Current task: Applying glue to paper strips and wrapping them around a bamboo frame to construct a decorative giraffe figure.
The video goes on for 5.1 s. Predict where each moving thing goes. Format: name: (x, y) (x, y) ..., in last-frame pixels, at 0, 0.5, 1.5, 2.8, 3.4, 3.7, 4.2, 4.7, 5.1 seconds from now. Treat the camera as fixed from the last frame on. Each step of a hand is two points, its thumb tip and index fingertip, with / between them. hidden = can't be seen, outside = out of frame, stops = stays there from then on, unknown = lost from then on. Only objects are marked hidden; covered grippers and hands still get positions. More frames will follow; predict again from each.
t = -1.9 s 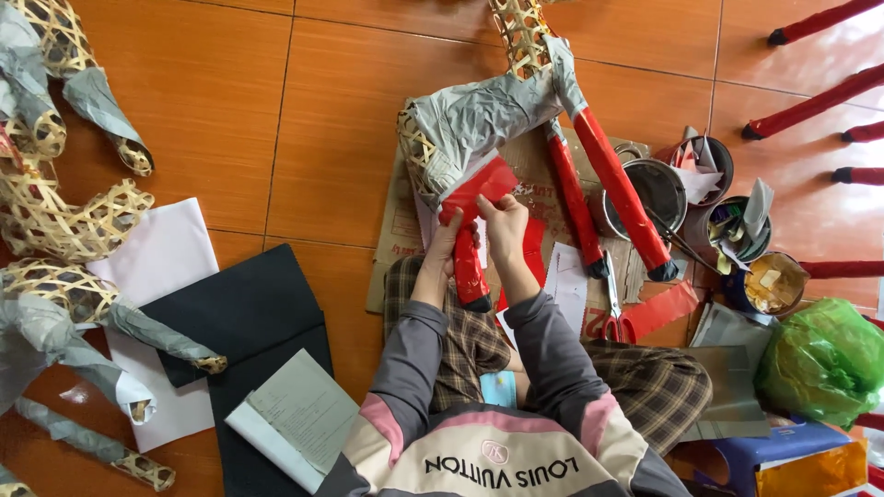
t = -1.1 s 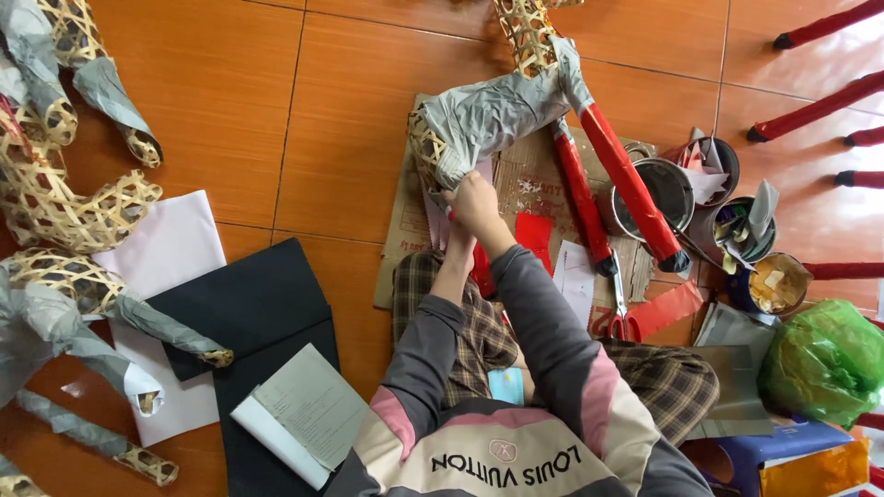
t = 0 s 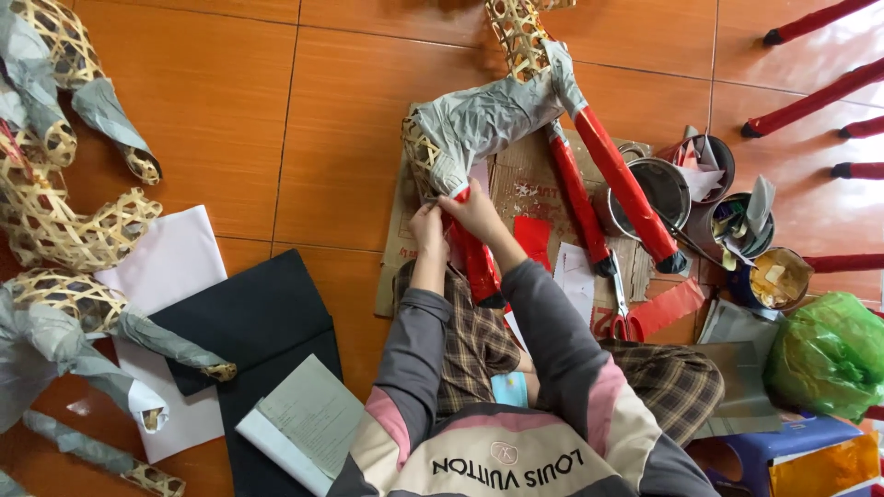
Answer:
woven bamboo animal figure with red legs: (483, 124) (491, 123) (508, 118) (568, 171) (488, 196) (490, 165) (567, 169) stops
short red paper strip: (454, 207) (464, 209) (465, 205) (571, 226) (504, 241) (500, 222) (515, 199) stops
long red paper strip with white back: (514, 329) (514, 329) (514, 329) (514, 329) (514, 329) (514, 329) (544, 366) (515, 350) (514, 350)
left hand: (443, 204)/(446, 200) (450, 208)/(449, 195) (455, 199)/(459, 198) (475, 337)/(435, 278) (443, 320)/(415, 277) (376, 302)/(376, 267) (528, 345)/(528, 315) (550, 316)/(543, 299) (550, 329)/(544, 312)
right hand: (431, 201)/(459, 177) (449, 237)/(472, 195) (460, 238)/(480, 192) (579, 362)/(574, 265) (490, 335)/(499, 318) (551, 307)/(522, 267) (576, 377)/(585, 348) (594, 382)/(591, 344) (604, 372)/(596, 363)

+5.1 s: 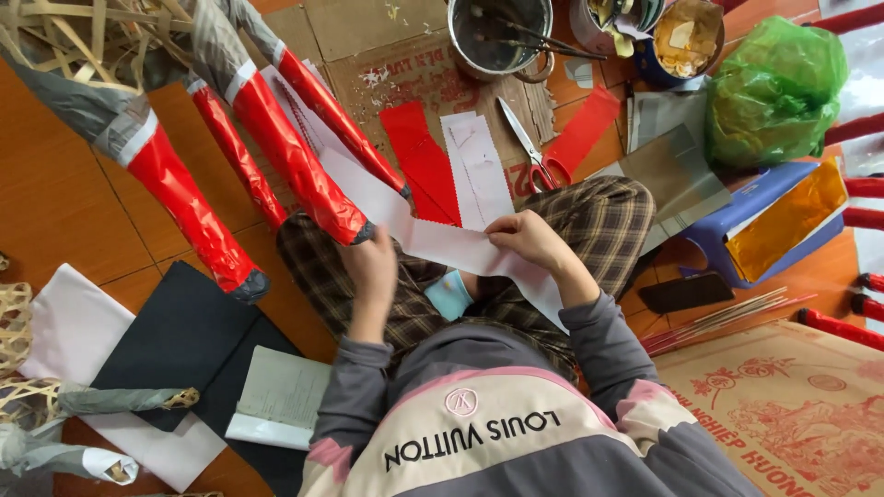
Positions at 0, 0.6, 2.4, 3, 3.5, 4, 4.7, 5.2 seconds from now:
long red paper strip with white back: (456, 248) (460, 266) (432, 281) (421, 132) (426, 151) (422, 166) (415, 160) (422, 147)
thin glue applicator stick: hidden (516, 28) (516, 28) (516, 28) (528, 34) (470, 99) (420, 125) (429, 180)
left hand: (419, 224)/(405, 210) (462, 257)/(464, 255) (466, 272)/(457, 219) (433, 211)/(421, 196) (439, 207)/(422, 197) (426, 213)/(421, 206) (441, 211)/(430, 201) (447, 207)/(443, 202)
right hand: (491, 240)/(483, 234) (465, 253)/(466, 258) (462, 211)/(484, 173) (423, 55)/(431, 37) (546, 69)/(545, 67) (482, 126)/(479, 113) (453, 158)/(439, 141) (469, 224)/(451, 199)

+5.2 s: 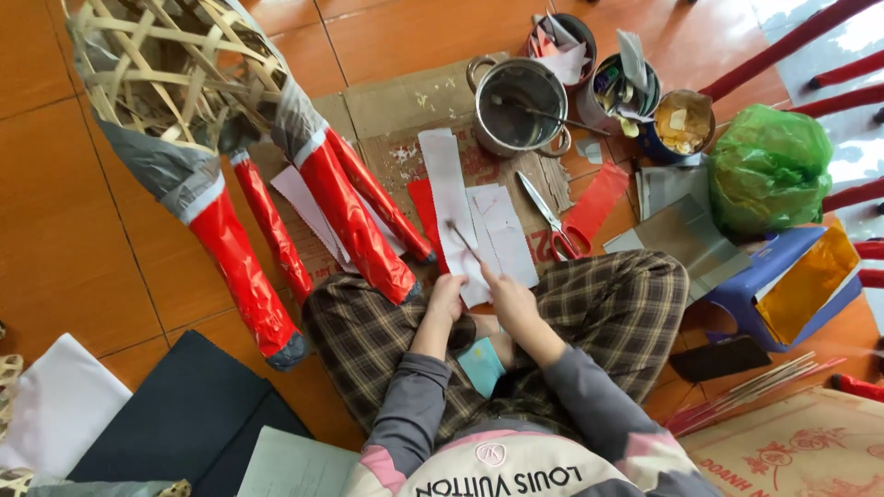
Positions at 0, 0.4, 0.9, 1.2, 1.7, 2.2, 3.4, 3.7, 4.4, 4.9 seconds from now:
woven bamboo animal figure with red legs: (200, 97) (200, 97) (200, 97) (200, 97) (200, 97) (200, 97) (266, 171) (267, 163) (238, 165) (238, 165)
short red paper strip: (322, 173) (322, 173) (322, 173) (322, 173) (322, 173) (322, 173) (379, 259) (376, 266) (356, 299) (356, 299)
long red paper strip with white back: (453, 214) (450, 210) (448, 209) (453, 222) (455, 222) (465, 229) (520, 267) (410, 219) (370, 238) (303, 260)
thin glue applicator stick: (467, 243) (497, 303) (522, 262) (465, 191) (471, 176) (531, 132) stops
left hand: (473, 272)/(468, 268) (455, 265)/(451, 266) (457, 266)/(458, 265) (471, 281)/(467, 279) (475, 277)/(465, 276) (490, 301)/(485, 286) (398, 353)/(426, 325) (364, 319)/(421, 296) (302, 265)/(331, 256) (308, 261)/(343, 255)
right hand: (502, 288)/(483, 263) (530, 346)/(517, 327) (547, 316)/(539, 288) (488, 232)/(476, 214) (489, 217)/(479, 197) (530, 159)/(517, 155) (546, 266)/(543, 245) (420, 224)/(414, 210) (389, 222)/(400, 240) (286, 252)/(320, 264)

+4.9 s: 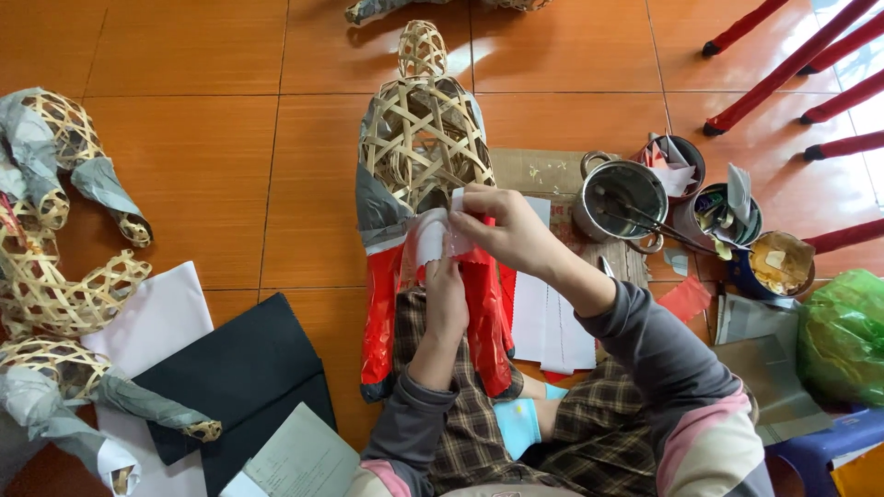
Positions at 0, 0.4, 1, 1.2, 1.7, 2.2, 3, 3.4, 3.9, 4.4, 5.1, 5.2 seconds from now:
woven bamboo animal figure with red legs: (425, 155) (425, 155) (425, 155) (425, 155) (405, 149) (408, 149) (405, 156) stops
long red paper strip with white back: (445, 235) (440, 221) (427, 234) (419, 234) (463, 197) (470, 197) (459, 209) (462, 207) (451, 213) (446, 226) (458, 196) (458, 196)
long red paper strip with white back: (530, 287) (530, 287) (530, 287) (530, 287) (530, 287) (530, 287) (530, 287) (530, 287) (530, 287) (530, 287) (530, 287) (564, 257)
left hand: (444, 239)/(461, 250) (426, 236)/(447, 230) (417, 228)/(438, 232) (428, 219)/(442, 236) (486, 236)/(450, 199) (486, 235)/(472, 181) (489, 236)/(463, 179) (492, 242)/(465, 180) (486, 259)/(405, 214) (504, 326)/(455, 271) (538, 315)/(542, 308) (534, 310)/(536, 304)
right hand: (449, 218)/(466, 236) (455, 247)/(448, 238) (445, 271)/(455, 240) (449, 242)/(440, 230) (466, 238)/(484, 191) (483, 176)/(483, 181) (483, 155)/(483, 153) (473, 155)/(472, 161) (429, 213)/(469, 123) (438, 206)/(467, 132) (522, 348)/(524, 331) (524, 345)/(528, 322)

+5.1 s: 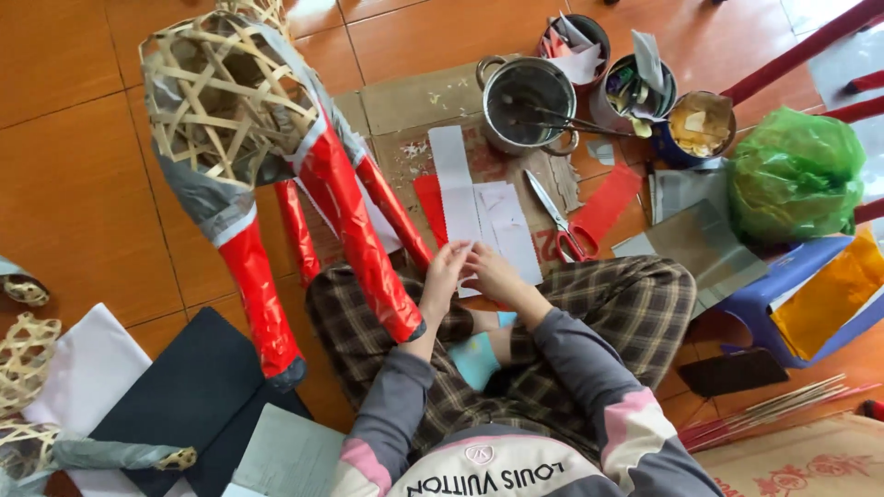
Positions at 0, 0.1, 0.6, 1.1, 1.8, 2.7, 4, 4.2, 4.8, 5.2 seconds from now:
thin glue applicator stick: (543, 121) (543, 121) (543, 121) (551, 121) (516, 148) (472, 200) (470, 167) (451, 147) (453, 152) (477, 151)
left hand: (464, 254)/(468, 245) (461, 249)/(463, 242) (459, 253)/(466, 253) (459, 254)/(454, 250) (463, 247)/(461, 238) (481, 259)/(473, 258) (474, 260)/(473, 260) (473, 255)/(469, 257) (480, 250)/(472, 253) (480, 252)/(472, 253)
right hand: (463, 289)/(461, 272) (466, 285)/(464, 261) (460, 271)/(456, 260) (567, 134)/(571, 132) (540, 174)/(534, 165) (504, 242)/(491, 220) (494, 205)/(481, 186) (478, 183)/(466, 166) (481, 184)/(469, 170) (503, 184)/(491, 168)

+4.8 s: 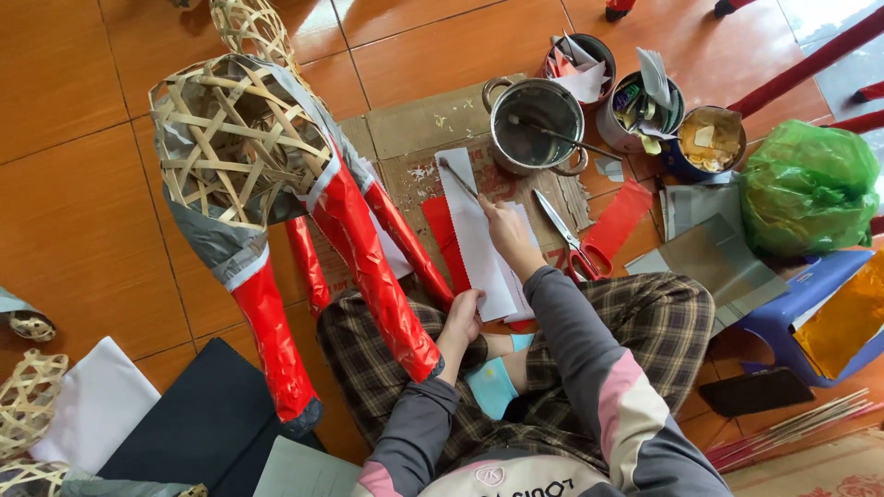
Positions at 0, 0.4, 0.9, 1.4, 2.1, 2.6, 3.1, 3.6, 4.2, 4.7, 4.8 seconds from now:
long red paper strip with white back: (474, 235) (474, 233) (474, 237) (496, 257) (345, 483) (298, 307) (231, 280) (261, 260) (296, 242) (203, 260) (189, 269)
thin glue applicator stick: (461, 181) (486, 180) (520, 140) (549, 170) stops
left hand: (493, 284)/(484, 285) (493, 285)/(484, 284) (499, 286)/(490, 286) (516, 281)/(499, 291) (250, 484)/(242, 474) (235, 327)/(245, 321) (118, 330)/(119, 337) (205, 287)/(208, 295) (237, 236)/(236, 237) (251, 281)/(244, 255) (247, 292)/(234, 277)
right hand: (491, 213)/(478, 199) (513, 213)/(501, 197) (538, 188)/(537, 169) (531, 311)/(536, 303) (535, 484)/(532, 471) (331, 296)/(352, 317) (336, 204)/(349, 218) (324, 211)/(334, 221) (350, 211)/(351, 223) (195, 243)/(206, 260) (152, 248)/(160, 266)

